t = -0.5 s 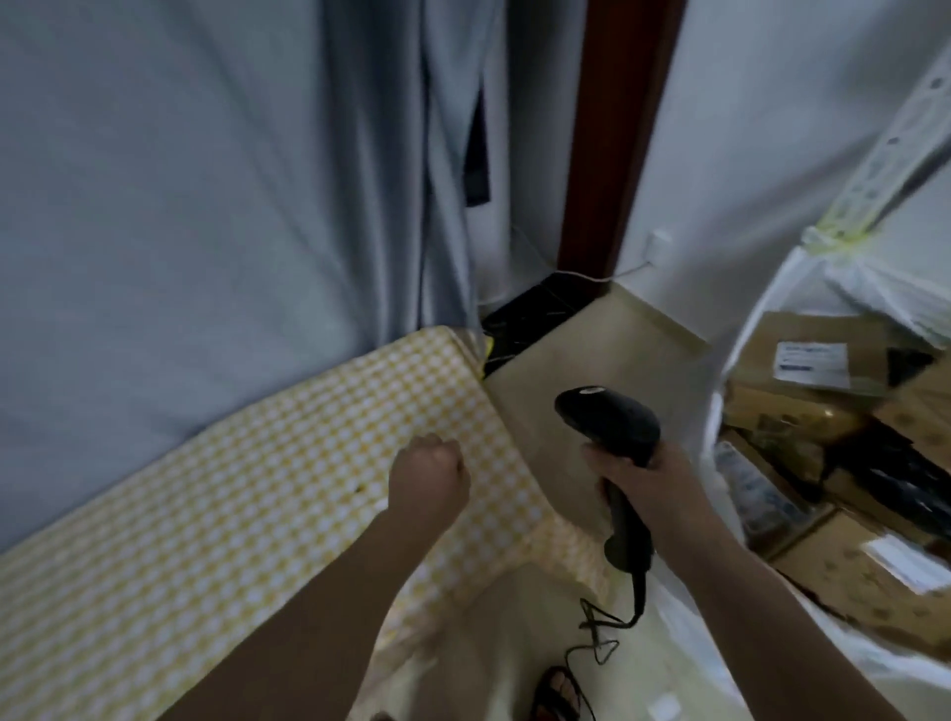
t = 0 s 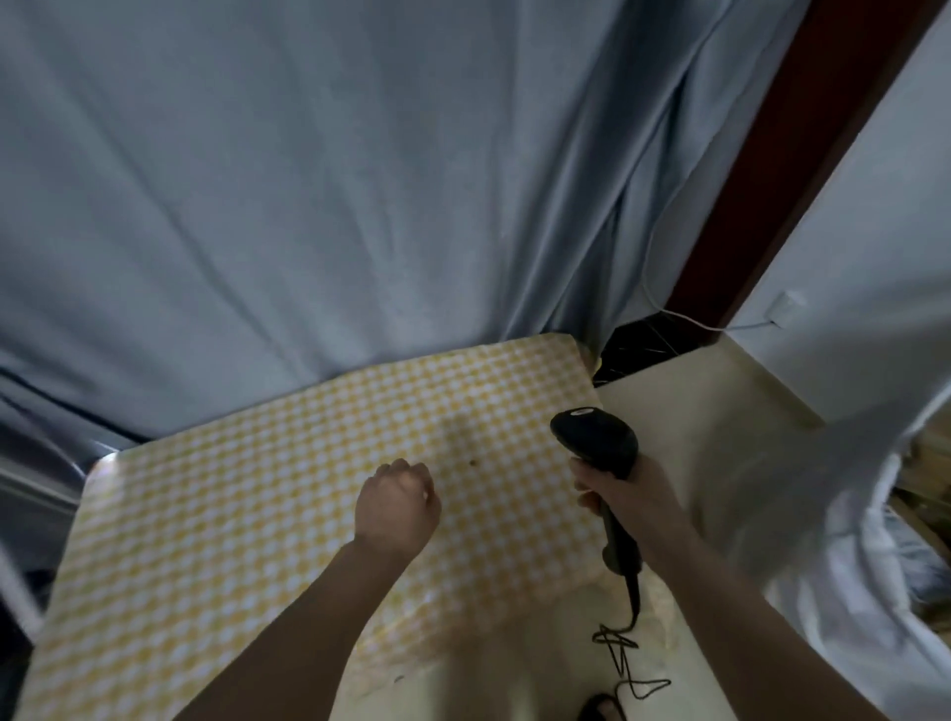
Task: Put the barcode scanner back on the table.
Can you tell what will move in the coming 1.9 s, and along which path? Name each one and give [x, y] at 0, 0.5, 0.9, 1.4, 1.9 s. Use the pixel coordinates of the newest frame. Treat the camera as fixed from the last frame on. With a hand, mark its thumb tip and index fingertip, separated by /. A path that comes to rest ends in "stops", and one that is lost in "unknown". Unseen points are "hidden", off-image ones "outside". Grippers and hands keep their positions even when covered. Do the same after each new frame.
black corded barcode scanner: [608, 465] [512, 436] [515, 399] [546, 423] [543, 434]
left hand: [427, 503]/[424, 504] [359, 476]/[360, 475] [402, 432]/[400, 426] [433, 424]/[431, 423] [428, 429]/[427, 431]
right hand: [572, 465]/[576, 472] [495, 458]/[498, 436] [494, 403]/[516, 393] [537, 433]/[556, 420] [536, 441]/[561, 438]

